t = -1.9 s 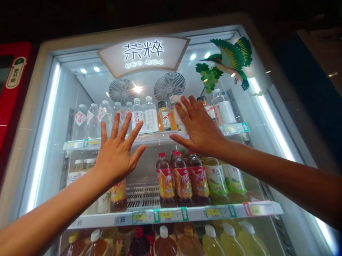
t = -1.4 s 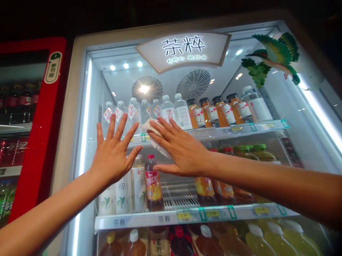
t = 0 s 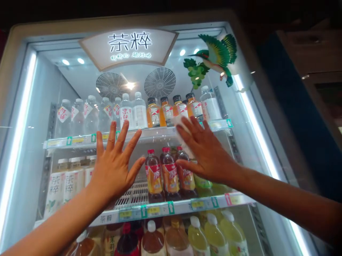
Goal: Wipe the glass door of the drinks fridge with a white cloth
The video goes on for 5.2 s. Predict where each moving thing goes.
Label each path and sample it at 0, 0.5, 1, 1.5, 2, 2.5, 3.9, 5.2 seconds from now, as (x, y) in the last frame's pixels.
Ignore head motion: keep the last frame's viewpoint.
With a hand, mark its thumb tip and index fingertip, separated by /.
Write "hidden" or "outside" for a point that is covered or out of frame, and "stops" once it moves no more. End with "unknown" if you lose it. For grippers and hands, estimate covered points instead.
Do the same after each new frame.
white cloth: (184, 135) (210, 163) (159, 150) (105, 162) (89, 164) (141, 181) (168, 184) (115, 206)
left hand: (141, 156)/(141, 130) (178, 174)/(182, 145) (134, 179)/(132, 152) (76, 181)/(63, 156) (61, 187)/(46, 164) (111, 199)/(103, 175) (120, 216)/(115, 191) (85, 226)/(74, 203)
right hand: (173, 169)/(173, 131) (200, 191)/(203, 147) (143, 190)/(152, 149) (83, 190)/(95, 150) (63, 203)/(83, 161) (117, 216)/(136, 171) (149, 216)/(160, 183) (101, 228)/(109, 195)

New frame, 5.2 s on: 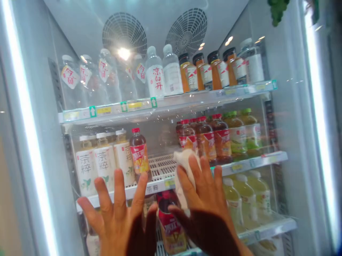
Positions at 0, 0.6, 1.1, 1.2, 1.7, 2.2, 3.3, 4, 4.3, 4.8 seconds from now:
white cloth: (186, 175) (324, 138) (325, 84) (317, 67) (227, 98) (109, 77) (181, 96) (219, 70) (240, 114) (150, 73)
left hand: (147, 200)/(146, 177) (267, 153)/(286, 123) (274, 128)/(290, 94) (260, 124)/(281, 89) (185, 128)/(199, 88) (80, 137)/(64, 93) (190, 122)/(211, 81) (228, 81)/(240, 36) (232, 105)/(247, 64) (174, 102)/(175, 65)
right hand: (168, 198)/(180, 164) (291, 154)/(317, 117) (292, 115)/(320, 70) (285, 108)/(315, 60) (203, 121)/(213, 74) (102, 123)/(97, 82) (255, 98)/(270, 49) (262, 113)/(285, 56) (265, 113)/(273, 61) (216, 124)/(222, 78)

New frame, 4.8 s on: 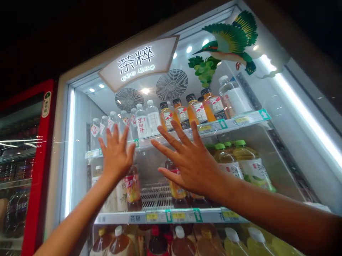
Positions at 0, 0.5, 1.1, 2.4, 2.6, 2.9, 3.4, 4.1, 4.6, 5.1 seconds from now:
white cloth: (115, 139) (95, 171) (131, 246) (154, 225) (148, 251) (109, 213) (95, 251) (140, 204) (187, 175) (174, 177)
left hand: (137, 150)/(132, 130) (114, 183)/(107, 164) (153, 248)/(151, 224) (180, 247)/(179, 221) (170, 254)/(164, 228) (128, 230)/(120, 209) outside/(105, 234) (166, 235)/(163, 213) (218, 207)/(221, 178) (195, 193)/(198, 165)
right hand: (157, 169)/(151, 140) (143, 183)/(148, 157) (172, 229)/(174, 203) outside/(245, 230) (227, 253)/(234, 230) (197, 245)/(200, 220) (171, 249)/(177, 225) outside/(202, 229) (249, 239)/(247, 209) (232, 197)/(221, 170)

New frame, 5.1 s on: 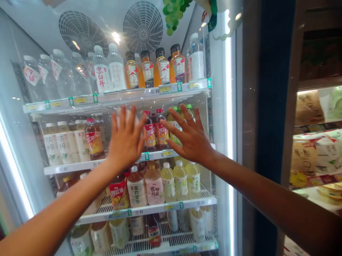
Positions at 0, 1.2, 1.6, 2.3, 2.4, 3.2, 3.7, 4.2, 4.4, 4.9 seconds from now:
white cloth: (127, 128) (19, 113) (77, 89) (86, 50) (86, 52) (73, 93) (67, 114) (69, 72) (66, 75) (82, 60)
left hand: (143, 140)/(147, 117) (53, 125)/(40, 101) (101, 105)/(96, 79) (122, 70)/(116, 42) (123, 75)/(116, 46) (100, 125)/(90, 100) (48, 130)/(28, 104) (49, 139)/(28, 116) (49, 139)/(27, 115) (46, 137)/(27, 116)
right hand: (167, 140)/(161, 121) (95, 122)/(86, 95) (137, 121)/(123, 98) (184, 120)/(173, 98) (183, 120)/(173, 98) (33, 123)/(2, 72) (66, 119)/(41, 97) (61, 71)/(47, 48) (64, 90)/(54, 63) (69, 62)/(69, 47)

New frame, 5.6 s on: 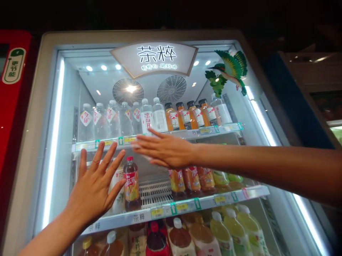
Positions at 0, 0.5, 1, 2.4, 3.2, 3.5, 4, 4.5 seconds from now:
white cloth: (149, 149) (196, 106) (231, 121) (120, 183) (180, 170) (225, 194) (268, 158) (248, 209)
left hand: (125, 180)/(125, 153) (152, 166)/(154, 142) (184, 154)/(192, 128) (90, 174)/(86, 147) (155, 205)/(151, 178) (187, 204)/(185, 177) (222, 194)/(221, 168) (201, 210)/(200, 182)
right hand: (151, 153)/(135, 140) (185, 118)/(172, 105) (225, 120)/(215, 104) (115, 187)/(107, 151) (165, 199)/(171, 161) (210, 209)/(215, 172) (255, 178)/(268, 147) (228, 216)/(236, 179)

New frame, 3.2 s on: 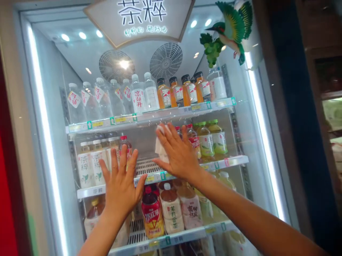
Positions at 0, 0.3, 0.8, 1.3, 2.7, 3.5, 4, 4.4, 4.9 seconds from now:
white cloth: (165, 142) (202, 160) (248, 128) (220, 170) (126, 188) (217, 153) (237, 154) (224, 143) (156, 159)
left hand: (143, 171)/(137, 150) (172, 169)/(168, 148) (202, 161)/(202, 139) (183, 173)/(182, 152) (108, 192)/(98, 173) (184, 177)/(182, 156) (202, 173)/(201, 152) (185, 176)/(183, 155) (132, 182)/(125, 163)
right hand: (152, 166)/(156, 135) (190, 172)/(196, 142) (233, 146)/(250, 118) (204, 176)/(214, 147) (122, 198)/(116, 174) (204, 171)/(209, 148) (226, 165)/(233, 140) (207, 161)/(218, 135) (147, 175)/(150, 147)

